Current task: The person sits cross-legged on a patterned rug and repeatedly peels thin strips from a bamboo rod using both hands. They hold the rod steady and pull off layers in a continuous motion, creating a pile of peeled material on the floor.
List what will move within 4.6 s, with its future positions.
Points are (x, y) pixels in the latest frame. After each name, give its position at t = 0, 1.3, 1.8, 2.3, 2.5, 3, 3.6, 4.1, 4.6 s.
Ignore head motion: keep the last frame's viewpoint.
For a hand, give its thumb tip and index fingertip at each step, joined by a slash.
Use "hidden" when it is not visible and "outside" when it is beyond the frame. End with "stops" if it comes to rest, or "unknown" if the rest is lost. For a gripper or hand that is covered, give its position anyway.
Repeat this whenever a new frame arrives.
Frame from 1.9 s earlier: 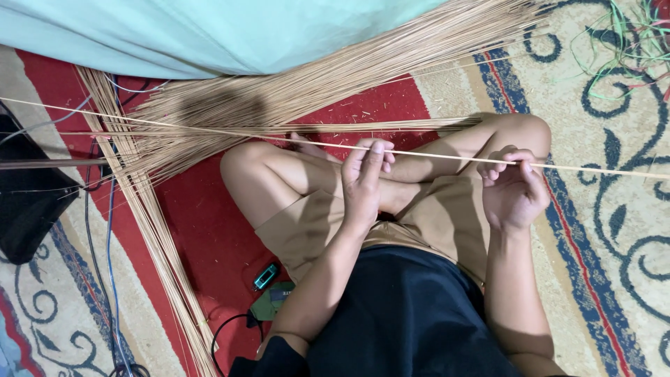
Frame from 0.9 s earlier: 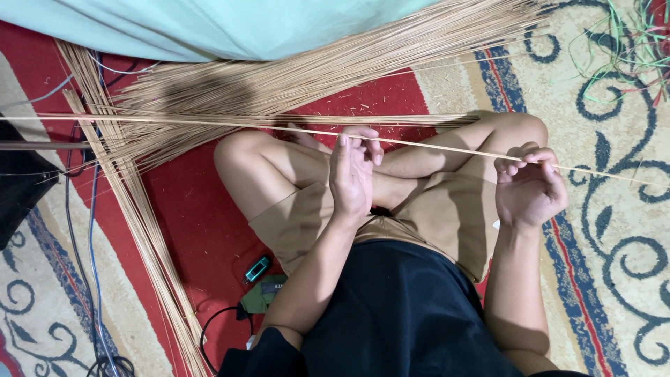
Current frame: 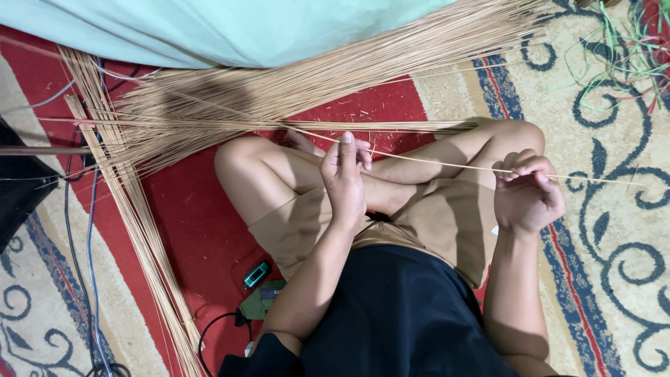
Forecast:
long thin bamboo strip: (309, 134) (324, 139) (329, 152) (330, 151) (324, 148) (305, 150) (306, 151) (318, 156) (332, 156)
left hand: (345, 136)/(368, 147) (372, 146)/(382, 146) (363, 150)/(382, 150) (360, 149)/(380, 152) (332, 146)/(352, 148) (335, 146)/(354, 148) (335, 147)/(355, 151) (355, 151)/(374, 153) (369, 152)/(387, 155)
right hand: (538, 177)/(520, 177) (535, 175)/(518, 172) (490, 174)/(479, 167) (474, 167)/(459, 163) (526, 158)/(511, 160) (522, 160)/(504, 156) (541, 157)/(526, 160) (484, 161)/(467, 160) (500, 162)/(485, 164)

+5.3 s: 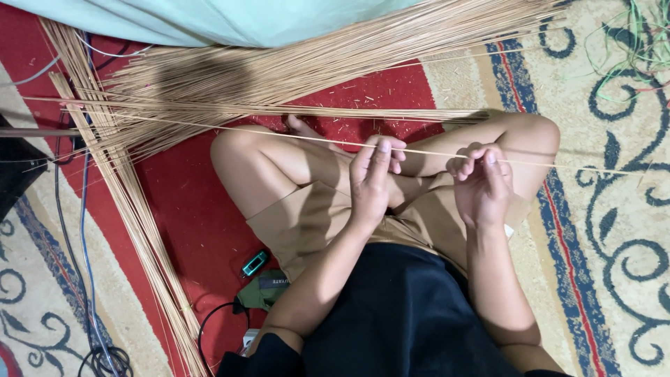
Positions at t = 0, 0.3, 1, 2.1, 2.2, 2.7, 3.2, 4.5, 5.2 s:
long thin bamboo strip: (340, 142) (349, 139) (426, 150) (516, 165) (520, 165) (453, 153) (357, 155) stops
left hand: (384, 141)/(403, 145) (336, 132)/(360, 132) (336, 135)/(361, 135) (330, 137)/(356, 138) (324, 134)/(349, 135) (298, 142)/(321, 144) (347, 146)/(369, 153) (327, 153)/(360, 152) (347, 156)/(370, 155)
right hand: (492, 153)/(475, 155) (528, 154)/(512, 151) (522, 155)/(498, 153) (519, 158)/(501, 156) (522, 160)/(503, 158) (535, 154)/(512, 151) (500, 155)/(480, 152) (535, 159)/(521, 162) (548, 159)/(532, 164)

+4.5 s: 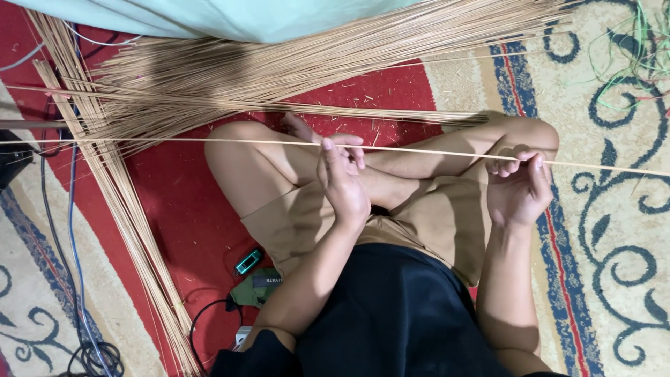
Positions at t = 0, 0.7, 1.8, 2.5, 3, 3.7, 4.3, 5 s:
left hand: (326, 145)/(359, 144) (347, 148)/(370, 148) (343, 145)/(368, 140) (352, 154)/(367, 153) (349, 151)/(369, 152) (351, 152)/(369, 155) (351, 155)/(376, 152) (352, 159)/(373, 151)
right hand: (536, 155)/(522, 159) (549, 155)/(533, 160) (550, 154)/(533, 159) (552, 155)/(534, 159) (554, 155)/(535, 160) (557, 154)/(538, 160) (562, 158)/(542, 163) (562, 160)/(542, 165)

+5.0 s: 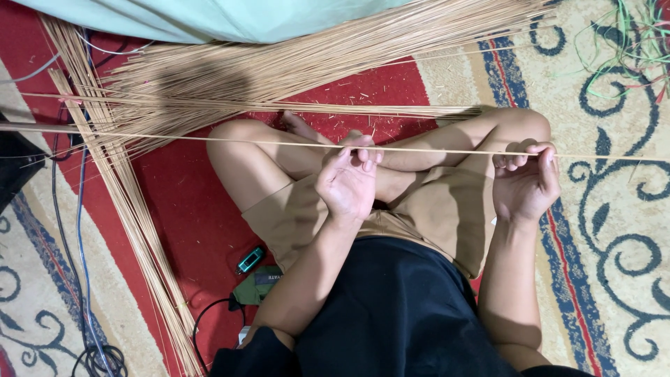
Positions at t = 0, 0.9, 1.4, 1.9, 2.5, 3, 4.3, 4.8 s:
long thin bamboo strip: (351, 147) (348, 148) (350, 146) (353, 142) (351, 143) (338, 145) (337, 142) (333, 149)
left hand: (347, 150)/(366, 141) (340, 151)/(362, 140) (329, 143)/(353, 126) (365, 133)/(364, 127) (362, 135)/(366, 121) (339, 136)/(339, 132) (315, 134)/(333, 135) (344, 142)/(366, 145)
right hand: (550, 149)/(531, 154) (549, 149)/(532, 154) (516, 149)/(496, 148) (510, 155)/(491, 153) (494, 151)/(482, 151) (509, 141)/(497, 144) (536, 145)/(519, 145) (494, 154)/(478, 151)

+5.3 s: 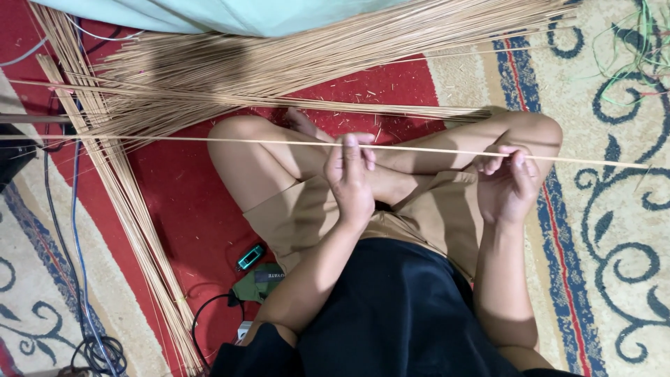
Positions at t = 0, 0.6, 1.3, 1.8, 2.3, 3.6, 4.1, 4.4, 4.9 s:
long thin bamboo strip: (325, 145) (253, 144) (316, 127) (333, 125) (331, 130) (272, 142) (298, 117) (329, 128) (297, 123)
left hand: (351, 139)/(369, 143) (371, 141)/(391, 145) (342, 120)/(354, 122) (342, 119)/(354, 122) (338, 124)/(357, 129) (433, 154)/(441, 151) (407, 137)/(419, 135) (381, 130)/(391, 126) (361, 126)/(376, 122)
right hand: (522, 155)/(504, 150) (485, 154)/(472, 150) (521, 150)/(502, 146) (547, 149)/(529, 141) (534, 146)/(520, 147) (469, 156)/(455, 152) (488, 155)/(475, 154) (524, 154)/(509, 149) (562, 155)/(544, 151)

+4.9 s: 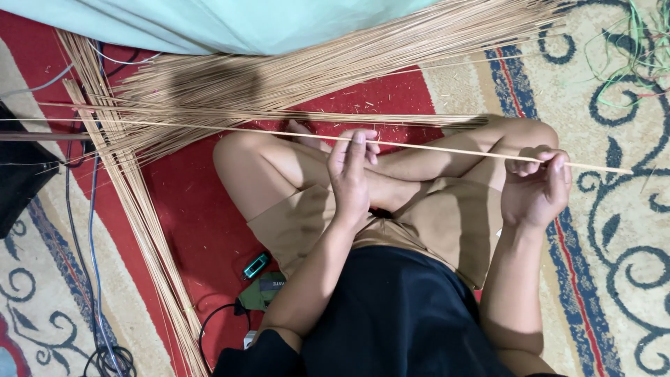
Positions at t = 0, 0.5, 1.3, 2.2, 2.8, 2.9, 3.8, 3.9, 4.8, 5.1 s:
long thin bamboo strip: (298, 135) (278, 140) (309, 145) (337, 152) (336, 155) (336, 153) (345, 143) (345, 149) (350, 153) (342, 150)
left hand: (359, 135)/(373, 132) (386, 146)/(402, 146) (419, 159)/(429, 156) (376, 151)/(389, 149) (384, 152)/(396, 150) (389, 153)/(400, 153) (327, 136)/(342, 136) (391, 150)/(398, 149) (387, 150)/(396, 148) (383, 146)/(392, 146)
right hand: (561, 159)/(541, 156) (521, 159)/(505, 155) (475, 167)/(463, 167) (566, 158)/(552, 158) (501, 159)/(485, 159) (482, 161)/(466, 160) (562, 159)/(548, 159) (495, 163)/(484, 162) (530, 168)/(513, 163) (523, 164)/(507, 159)

